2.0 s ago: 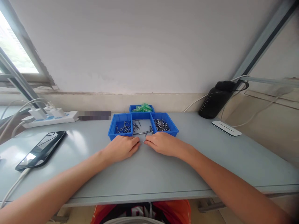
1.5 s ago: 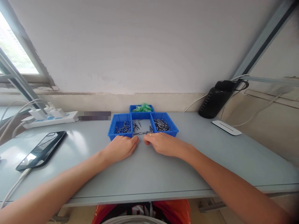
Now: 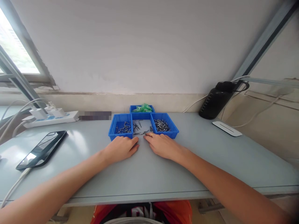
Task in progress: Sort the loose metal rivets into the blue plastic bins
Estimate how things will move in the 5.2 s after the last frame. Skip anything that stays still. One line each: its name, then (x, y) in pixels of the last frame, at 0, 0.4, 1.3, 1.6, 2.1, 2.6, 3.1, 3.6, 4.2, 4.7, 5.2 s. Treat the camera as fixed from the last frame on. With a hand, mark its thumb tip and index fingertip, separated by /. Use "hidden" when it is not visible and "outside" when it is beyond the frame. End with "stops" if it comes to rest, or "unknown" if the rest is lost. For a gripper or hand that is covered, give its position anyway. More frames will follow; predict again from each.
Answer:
metal rivet: (143, 133) (145, 136) (142, 145) (143, 144) (143, 145) (143, 145) (142, 146) (143, 145) (145, 147) (144, 146) (142, 145)
left hand: (137, 145)/(134, 145) (138, 145)/(134, 146) (139, 148)/(140, 148) (139, 146)/(137, 148) (142, 147)/(142, 146) (140, 147)/(137, 148) (138, 148)/(135, 150) (140, 147)/(138, 148) (143, 149)/(142, 149) (141, 147)/(139, 148) (140, 146)/(135, 149)
right hand: (150, 141)/(145, 139) (149, 141)/(150, 144) (147, 146)/(145, 147) (148, 144)/(148, 147) (144, 146)/(146, 150) (146, 145)/(149, 148) (145, 146)/(149, 150) (147, 146)/(151, 150) (146, 147)/(148, 152) (143, 149)/(146, 151) (144, 146)/(149, 151)

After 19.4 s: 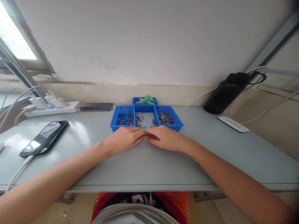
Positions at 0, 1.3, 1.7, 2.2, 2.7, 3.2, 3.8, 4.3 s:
right hand: (149, 139)/(152, 142) (148, 133)/(148, 134) (146, 136)/(146, 137) (149, 133)/(148, 133) (147, 137)/(149, 139) (148, 134)/(150, 138) (148, 137)/(151, 140) (148, 133)/(154, 139)

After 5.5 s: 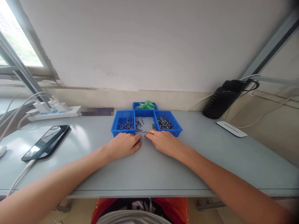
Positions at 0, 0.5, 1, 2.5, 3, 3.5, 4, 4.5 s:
metal rivet: (147, 133) (146, 136) (145, 141) (145, 140) (145, 139) (145, 141) stops
left hand: (141, 142)/(137, 143) (141, 142)/(137, 145) (142, 142)/(142, 144) (143, 140)/(141, 141) (141, 141)/(139, 143) (140, 141)/(141, 142) stops
right hand: (156, 138)/(148, 140) (154, 139)/(151, 141) (148, 141)/(143, 144) (149, 140)/(153, 145) (149, 139)/(154, 143) (148, 143)/(151, 147) stops

